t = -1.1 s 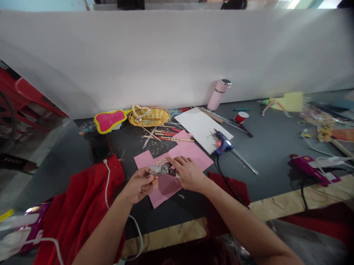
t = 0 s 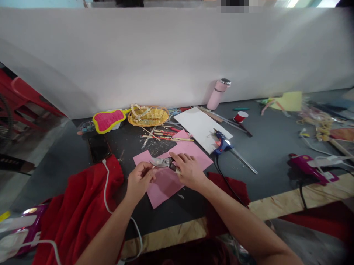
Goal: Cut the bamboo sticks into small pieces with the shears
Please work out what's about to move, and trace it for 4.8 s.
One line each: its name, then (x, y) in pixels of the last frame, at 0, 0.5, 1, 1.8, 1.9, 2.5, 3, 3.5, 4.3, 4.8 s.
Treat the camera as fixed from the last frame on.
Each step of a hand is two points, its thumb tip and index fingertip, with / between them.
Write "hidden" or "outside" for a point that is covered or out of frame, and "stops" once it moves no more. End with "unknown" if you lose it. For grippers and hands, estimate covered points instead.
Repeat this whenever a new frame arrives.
pruning shears with red and white handles: (169, 163) (169, 164) (170, 165) (180, 151) (184, 150) (187, 153) stops
short thin bamboo stick: (153, 167) (152, 168) (152, 168) (151, 163) (152, 164) (163, 179) (165, 179) (164, 175) stops
left hand: (156, 169)/(154, 170) (156, 169)/(155, 173) (155, 170)/(153, 173) (152, 167)/(148, 170) (153, 168)/(151, 169) (166, 180)/(165, 183) (165, 180)/(167, 189) (162, 177)/(161, 185) (163, 177)/(164, 179) (162, 177)/(164, 179)
right hand: (177, 167)/(170, 154) (175, 169)/(169, 154) (177, 169)/(170, 159) (180, 159)/(182, 144) (182, 157)/(186, 143) (164, 181)/(171, 187) (167, 175)/(169, 192) (166, 175)/(166, 178) stops

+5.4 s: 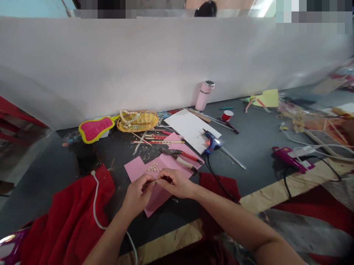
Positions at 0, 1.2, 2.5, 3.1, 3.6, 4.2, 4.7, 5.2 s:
short thin bamboo stick: (155, 180) (154, 179) (138, 173) (132, 169) (129, 169) (135, 169) (125, 177) (128, 170)
left hand: (154, 183)/(155, 184) (154, 182)/(155, 181) (138, 173)/(140, 174) (133, 170)/(136, 170) (132, 169)/(135, 171) (138, 172)/(140, 171) (127, 180)/(129, 178) (130, 172)/(132, 168)
right hand: (157, 182)/(159, 184) (157, 180)/(156, 184) (162, 171)/(158, 172) (157, 168)/(151, 168) (168, 190)/(161, 183) (186, 187)/(176, 180) (181, 189)/(172, 184) (164, 189)/(165, 189)

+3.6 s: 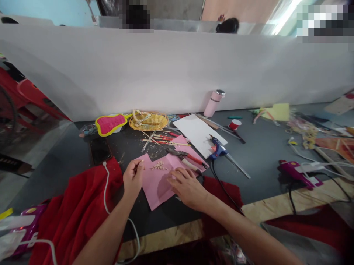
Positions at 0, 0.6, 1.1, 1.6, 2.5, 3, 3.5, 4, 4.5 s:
left hand: (143, 163)/(145, 165) (148, 166)/(149, 166) (139, 172)/(139, 170) (142, 165)/(143, 162) stops
right hand: (173, 187)/(167, 180) (190, 187)/(181, 179) (186, 189)/(177, 182) (171, 185)/(172, 185) (166, 161)/(160, 159) (164, 160)/(160, 158) (163, 161)/(156, 159) (163, 159)/(162, 158) (161, 164)/(162, 165)

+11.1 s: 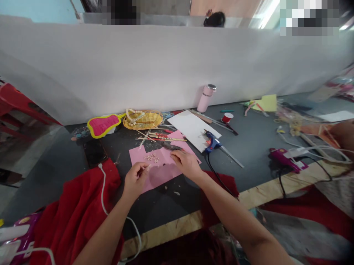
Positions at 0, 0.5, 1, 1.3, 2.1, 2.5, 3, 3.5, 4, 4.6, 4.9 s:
pruning shears with red and white handles: (176, 149) (178, 151) (177, 137) (161, 159) (157, 160) (157, 161) (158, 162) (159, 164) stops
short thin bamboo stick: (148, 166) (148, 166) (144, 163) (140, 161) (136, 161) (138, 163) (138, 164) (140, 165) (141, 164) (144, 166) (144, 168)
left hand: (149, 168)/(149, 168) (148, 168)/(149, 168) (145, 165)/(146, 165) (141, 163)/(141, 164) (138, 161)/(138, 163) (141, 163)/(140, 164) (143, 164)/(142, 167) (146, 166)/(144, 169) (146, 165)/(146, 167) (147, 169)/(150, 167) (146, 171)/(151, 174)
right hand: (173, 156)/(170, 155) (181, 159)/(182, 158) (178, 156)/(176, 151) (177, 169)/(165, 161) (173, 170)/(162, 163) (174, 172)/(162, 164) (175, 173)/(162, 164) (169, 172)/(164, 157) stops

